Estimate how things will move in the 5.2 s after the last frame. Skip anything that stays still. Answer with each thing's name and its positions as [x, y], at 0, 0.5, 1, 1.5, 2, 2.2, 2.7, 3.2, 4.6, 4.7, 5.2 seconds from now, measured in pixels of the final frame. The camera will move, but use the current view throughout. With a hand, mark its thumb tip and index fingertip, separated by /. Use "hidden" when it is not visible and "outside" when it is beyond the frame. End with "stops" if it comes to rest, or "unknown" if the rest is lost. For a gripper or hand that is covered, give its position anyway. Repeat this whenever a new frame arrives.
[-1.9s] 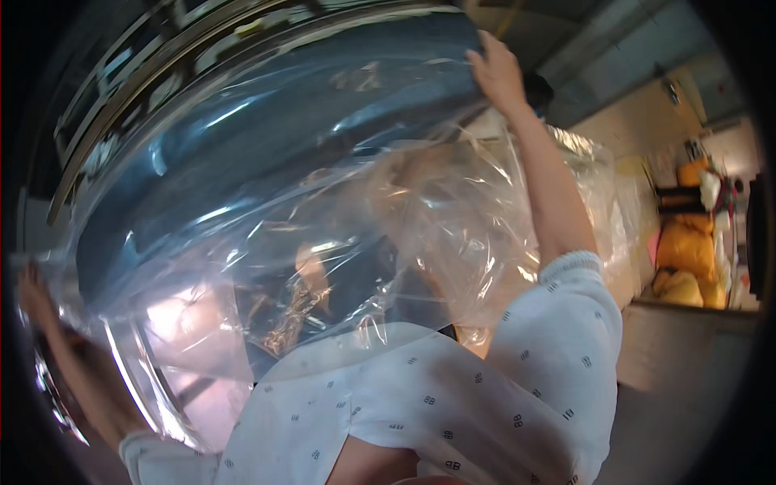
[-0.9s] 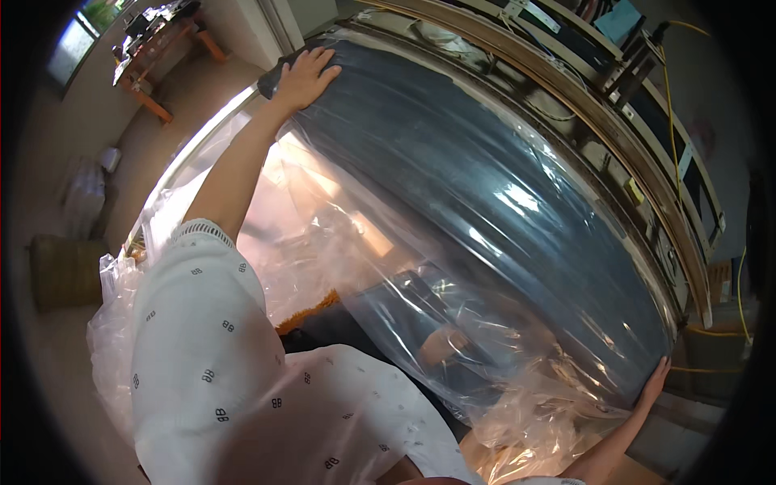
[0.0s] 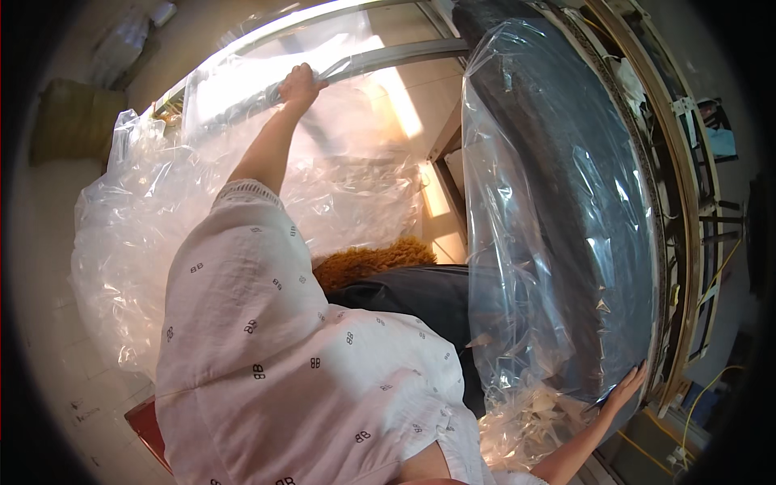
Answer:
clear plastic sheet: [552, 236] [558, 235] [631, 267] stops
clear plastic sheet: [285, 103] [280, 113] [236, 127] [240, 154] [336, 202] [550, 267] [498, 421] [547, 438] [541, 263] [542, 256] [564, 237]
left hand: [322, 81]/[304, 74] [227, 84]/[229, 82] [309, 159]/[313, 147] [386, 183]/[427, 153] outside outside [605, 369]/[602, 365] [625, 404]/[631, 401] [530, 50]/[518, 39] [530, 53]/[520, 43] [540, 30]/[529, 25]
right hand: [637, 368]/[646, 359] [675, 346]/[683, 333] [518, 171]/[504, 148] [523, 217]/[505, 188] [479, 214]/[483, 176] [581, 300]/[597, 275] outside [603, 426]/[609, 416] [610, 394]/[606, 407] [610, 395]/[606, 407] [595, 413]/[593, 415]

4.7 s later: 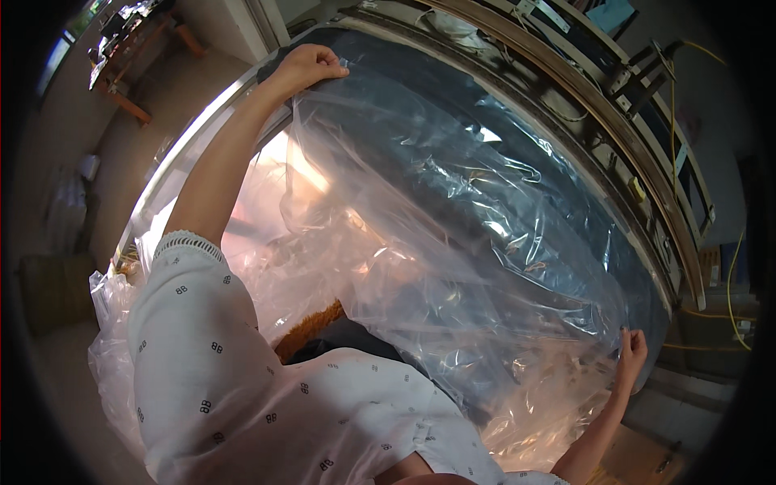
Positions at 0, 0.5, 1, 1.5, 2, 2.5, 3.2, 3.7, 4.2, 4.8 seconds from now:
clear plastic sheet: [430, 255] [440, 229] [439, 242] [436, 241] [472, 287] [515, 295] [565, 309] [502, 256] [491, 239] [507, 247]
left hand: [342, 73]/[333, 70] [354, 41]/[344, 43] [360, 37]/[352, 35] [340, 10]/[338, 10] [297, 19]/[295, 20] [272, 27]/[273, 29] [234, 30]/[249, 32] [345, 15]/[341, 16] [366, 13]/[361, 11] [324, 0]/[330, 9]
right hand: [626, 330]/[628, 343] [616, 357]/[615, 360] [590, 412]/[591, 410] [594, 417]/[589, 417] [605, 420]/[599, 421] [660, 315]/[661, 316] [702, 325]/[704, 321] [674, 317]/[674, 315] [678, 307]/[678, 315] [684, 309]/[683, 315]

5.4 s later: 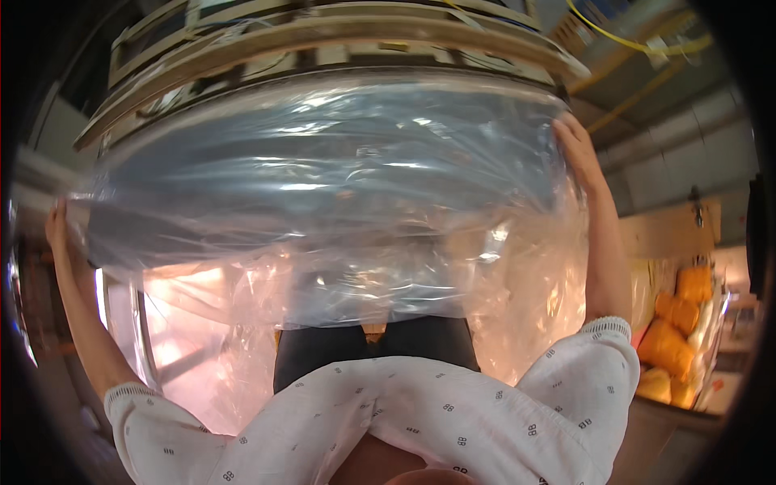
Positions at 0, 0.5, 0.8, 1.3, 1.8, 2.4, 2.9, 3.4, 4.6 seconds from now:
clear plastic sheet: [346, 206] [426, 262] [429, 289] [368, 320] [460, 347] [426, 250] [308, 277] [287, 301] [363, 301]
left hand: [64, 194]/[64, 197] [485, 143]/[477, 103] [213, 191]/[216, 182] [34, 236]/[33, 226] [150, 138]/[150, 134] [99, 208]/[97, 212] [127, 169]/[124, 171] [111, 170]/[111, 172] [120, 169]/[116, 170]
right hand: [561, 127]/[562, 134] [570, 189]/[570, 198] [539, 216]/[543, 213] [509, 293]/[507, 290] [585, 397]/[589, 393] [562, 158]/[572, 139] [586, 127]/[593, 129] [444, 312]/[441, 275] [522, 324]/[527, 315]

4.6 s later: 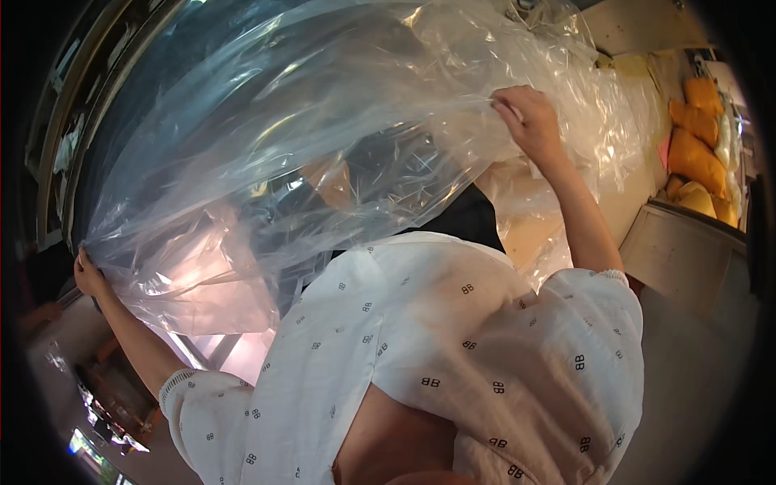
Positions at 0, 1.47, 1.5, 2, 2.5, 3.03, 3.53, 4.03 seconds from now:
clear plastic sheet: [315, 176] [308, 121] [306, 116] [289, 89] [297, 124] [252, 109] [240, 117] [225, 125]
left hand: [82, 247]/[82, 252] [85, 265]/[86, 267] [85, 265]/[86, 267] [87, 299]/[86, 297] [134, 402]/[132, 398] [115, 378]/[114, 367] [71, 250]/[71, 251] [66, 230]/[67, 234]
right hand: [504, 113]/[501, 99] outside outside outside outside outside outside outside

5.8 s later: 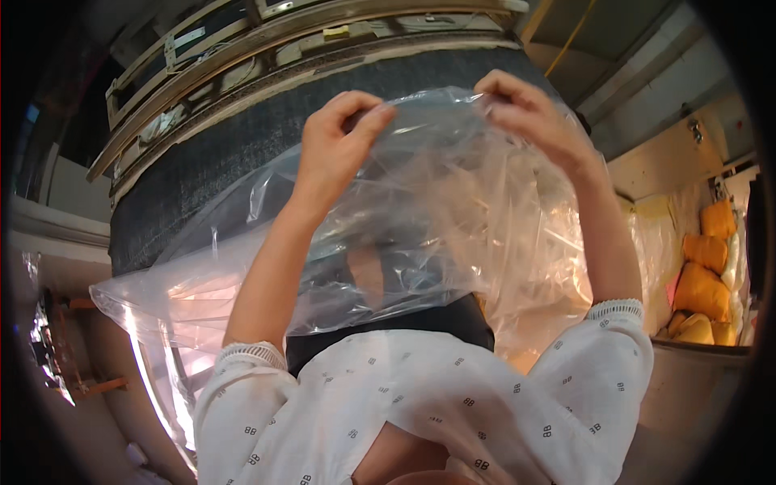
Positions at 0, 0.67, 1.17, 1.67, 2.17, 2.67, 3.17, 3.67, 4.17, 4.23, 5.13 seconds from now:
clear plastic sheet: [388, 218] [387, 291] [460, 297] [445, 200] [395, 215] [327, 251] [299, 258] [356, 226] [357, 213] [356, 212] [346, 220]
left hand: [381, 122]/[377, 118] [49, 316]/[47, 308] [170, 170]/[171, 169] [118, 244]/[121, 245] [104, 246]/[111, 250] [141, 187]/[142, 187] [137, 179]/[140, 184] [146, 188]/[145, 188] [140, 209]/[139, 209] [140, 212]/[139, 212] [105, 263]/[106, 254]
right hand: [482, 121]/[488, 119] [534, 205]/[530, 201] [643, 368]/[648, 361] [589, 98]/[588, 79] [531, 92]/[538, 80] [556, 82]/[559, 76] [429, 271]/[421, 252] [527, 174]/[515, 180] [502, 135]/[492, 145] [521, 115]/[513, 133] [445, 107]/[451, 91]

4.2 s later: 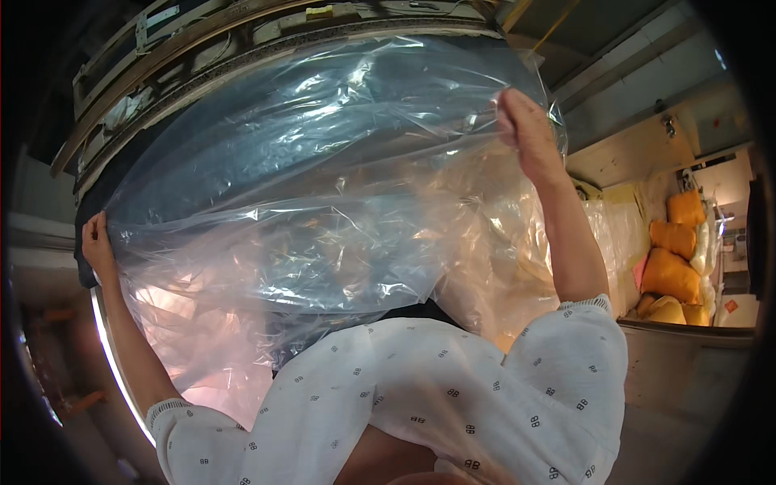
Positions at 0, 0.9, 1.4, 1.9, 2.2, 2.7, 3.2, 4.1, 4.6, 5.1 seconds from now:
clear plastic sheet: [333, 200] [322, 209] [332, 218] [301, 204] [305, 184] [307, 174] [308, 164] [313, 244] [360, 225] [407, 180]
left hand: [99, 215]/[98, 214] [68, 276]/[68, 266] [93, 341]/[89, 336] [94, 179]/[90, 179] [96, 154]/[95, 153] [87, 169]/[89, 170] [93, 168]/[94, 170] [96, 416]/[93, 412] [241, 152]/[249, 127] [394, 87]/[396, 82]
right hand: [505, 100]/[495, 118] [425, 89]/[431, 74] [418, 56]/[423, 53] [465, 25]/[466, 26] [457, 20]/[459, 21] [474, 13]/[483, 22] [476, 8]/[479, 15] [357, 105]/[358, 97] [401, 123]/[393, 98] [460, 105]/[440, 80]

